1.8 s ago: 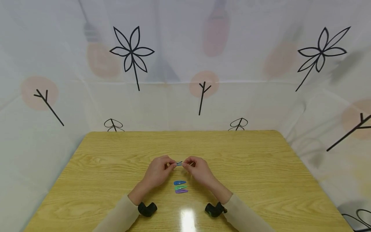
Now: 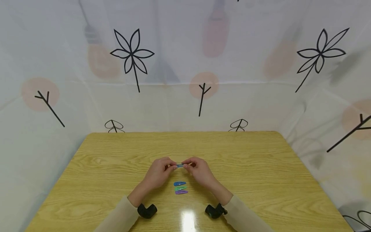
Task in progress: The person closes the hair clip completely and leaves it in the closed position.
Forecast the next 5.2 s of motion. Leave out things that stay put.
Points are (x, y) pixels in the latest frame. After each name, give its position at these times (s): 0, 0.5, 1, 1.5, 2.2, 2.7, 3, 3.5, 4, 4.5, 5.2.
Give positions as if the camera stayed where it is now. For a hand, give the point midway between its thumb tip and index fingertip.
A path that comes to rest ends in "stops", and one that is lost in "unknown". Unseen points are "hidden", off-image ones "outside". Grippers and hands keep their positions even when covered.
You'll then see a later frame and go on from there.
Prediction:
light blue snap hair clip: (180, 166) (180, 166) (180, 168) (180, 169) (181, 169) (181, 172) (180, 174) (180, 179) stops
left hand: (182, 168) (182, 168) (182, 170) (183, 171) (183, 170) (183, 172) (183, 174) (183, 180) stops
right hand: (188, 165) (189, 167) (189, 168) (189, 168) (191, 168) (190, 173) (190, 175) (189, 180) (189, 180) (189, 180) (191, 176)

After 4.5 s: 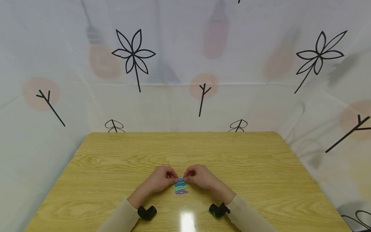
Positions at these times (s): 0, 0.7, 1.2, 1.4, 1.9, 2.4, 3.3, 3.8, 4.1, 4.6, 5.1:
left hand: (182, 181) (183, 178) (179, 172) (176, 170) (167, 166) (164, 166) (166, 168) stops
right hand: (189, 180) (191, 176) (188, 173) (186, 172) (179, 170) (171, 169) stops

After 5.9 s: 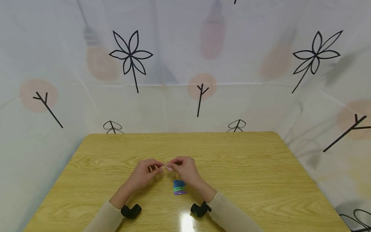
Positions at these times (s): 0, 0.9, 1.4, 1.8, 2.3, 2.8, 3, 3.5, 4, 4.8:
peach snap hair clip: (166, 165) (165, 166) (165, 166) (165, 166) (166, 165) (170, 167) (171, 168) (176, 170) (178, 174) (179, 178)
left hand: (169, 169) (168, 169) (168, 169) (167, 169) (168, 170) (171, 169) (172, 170) (177, 172) (180, 176) (180, 177)
right hand: (173, 166) (172, 166) (173, 168) (173, 168) (174, 167) (177, 167) (178, 168) (184, 170) (187, 174) (187, 179)

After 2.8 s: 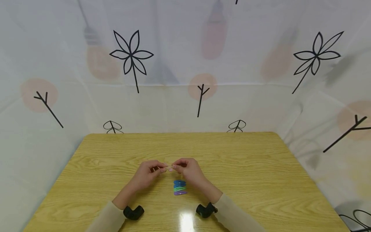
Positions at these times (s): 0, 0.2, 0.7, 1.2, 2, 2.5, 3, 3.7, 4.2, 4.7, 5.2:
peach snap hair clip: (170, 167) (171, 168) (176, 170) (179, 174) (179, 178) stops
left hand: (171, 169) (173, 170) (178, 172) (180, 176) (180, 178) (181, 177) (174, 169) (169, 164) (170, 165) (170, 170) (170, 170)
right hand: (177, 167) (179, 168) (184, 170) (187, 174) (187, 179) (188, 177) (185, 171) (175, 167) (174, 172) stops

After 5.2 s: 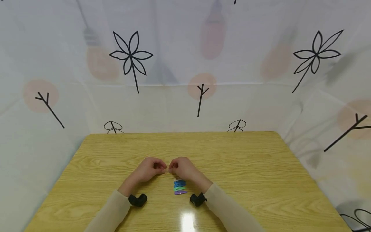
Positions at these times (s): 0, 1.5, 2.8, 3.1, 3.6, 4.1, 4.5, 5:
pink snap hair clip: (168, 169) (170, 162) (171, 163) (170, 162) (170, 164) (172, 164) (174, 164) (178, 169)
left hand: (171, 170) (173, 164) (172, 165) (172, 163) (172, 164) (174, 164) (176, 166) (180, 171)
right hand: (174, 171) (177, 163) (177, 165) (177, 164) (177, 165) (179, 164) (182, 164) (185, 167)

